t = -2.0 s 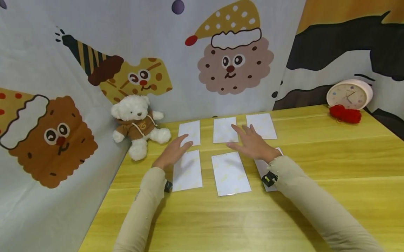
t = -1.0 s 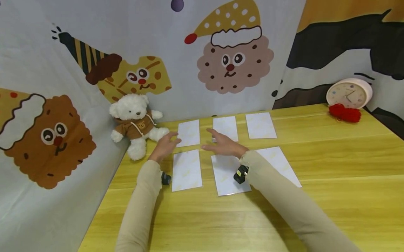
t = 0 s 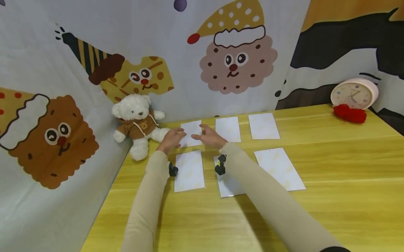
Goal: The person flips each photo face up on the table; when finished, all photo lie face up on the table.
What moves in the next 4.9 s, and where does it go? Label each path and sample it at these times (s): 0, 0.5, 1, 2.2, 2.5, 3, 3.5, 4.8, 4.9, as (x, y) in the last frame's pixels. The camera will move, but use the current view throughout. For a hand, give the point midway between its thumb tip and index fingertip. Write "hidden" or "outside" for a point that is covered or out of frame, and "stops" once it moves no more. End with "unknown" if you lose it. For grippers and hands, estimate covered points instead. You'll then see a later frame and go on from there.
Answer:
left hand: (186, 131) (189, 132) (193, 127) (189, 121) (186, 122) (185, 123) (179, 130) (185, 139) (184, 139)
right hand: (196, 130) (196, 128) (197, 121) (189, 124) (187, 124) (185, 127) (192, 132) (199, 140) (198, 138)

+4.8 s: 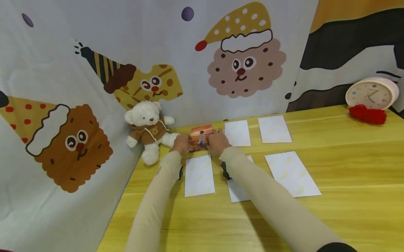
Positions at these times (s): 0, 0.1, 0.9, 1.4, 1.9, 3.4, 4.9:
photo of a motorcycle rider: (237, 133) (237, 133) (237, 133) (237, 133) (237, 133) (240, 125) (234, 132)
left hand: (194, 143) (194, 143) (220, 129) (225, 131) (229, 133) (236, 121) (239, 130)
right hand: (208, 144) (207, 142) (237, 124) (253, 125) (254, 125) (238, 119) (241, 126)

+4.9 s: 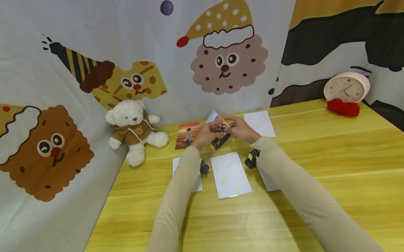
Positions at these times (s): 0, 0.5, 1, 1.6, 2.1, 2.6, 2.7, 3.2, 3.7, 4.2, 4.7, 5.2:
photo of a green forest scene: (260, 124) (260, 124) (260, 124) (260, 124) (258, 124) (257, 124) (258, 125) (257, 119) (252, 121) (251, 118) (254, 120) (253, 126)
left hand: (225, 127) (223, 133) (225, 136) (246, 121) (248, 122) (246, 118) (246, 118) (251, 113) (254, 112) (258, 120) (259, 127) (254, 131)
right hand: (227, 123) (229, 130) (249, 126) (274, 119) (273, 118) (269, 118) (266, 116) (256, 114) (254, 113) (259, 112) (264, 116) (265, 127)

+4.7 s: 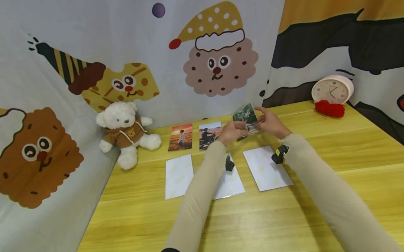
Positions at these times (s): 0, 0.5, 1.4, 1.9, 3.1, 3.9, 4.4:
left hand: (251, 128) (246, 132) (163, 164) (162, 171) (177, 168) (173, 161) (167, 165)
right hand: (256, 117) (256, 128) (229, 132) (191, 160) (184, 158) (173, 162) (169, 170)

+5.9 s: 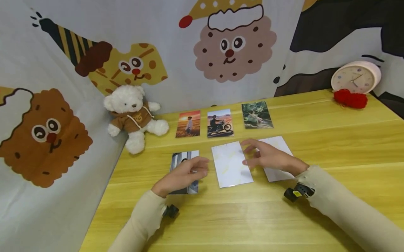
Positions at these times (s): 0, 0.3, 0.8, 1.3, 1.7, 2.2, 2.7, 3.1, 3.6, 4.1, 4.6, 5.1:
left hand: (210, 167) (213, 168) (211, 162) (218, 150) (225, 151) (229, 152) (228, 160) (225, 164) (226, 163) (260, 162) (268, 157) (264, 146)
right hand: (242, 154) (245, 160) (241, 161) (227, 152) (225, 153) (229, 151) (238, 152) (240, 157) (256, 156) (294, 154) (287, 153) (276, 149)

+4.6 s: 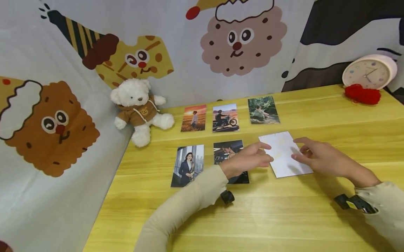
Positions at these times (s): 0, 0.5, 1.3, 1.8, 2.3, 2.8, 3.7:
photo of a seated person in a robe: (284, 154) (281, 149) (269, 148) (271, 143) (275, 142) (279, 143) (278, 150)
left hand: (275, 153) (270, 142) (273, 136) (277, 137) (283, 137) (277, 147) (272, 156)
right hand: (294, 150) (283, 145) (273, 136) (277, 135) (283, 135) (294, 138) (293, 151)

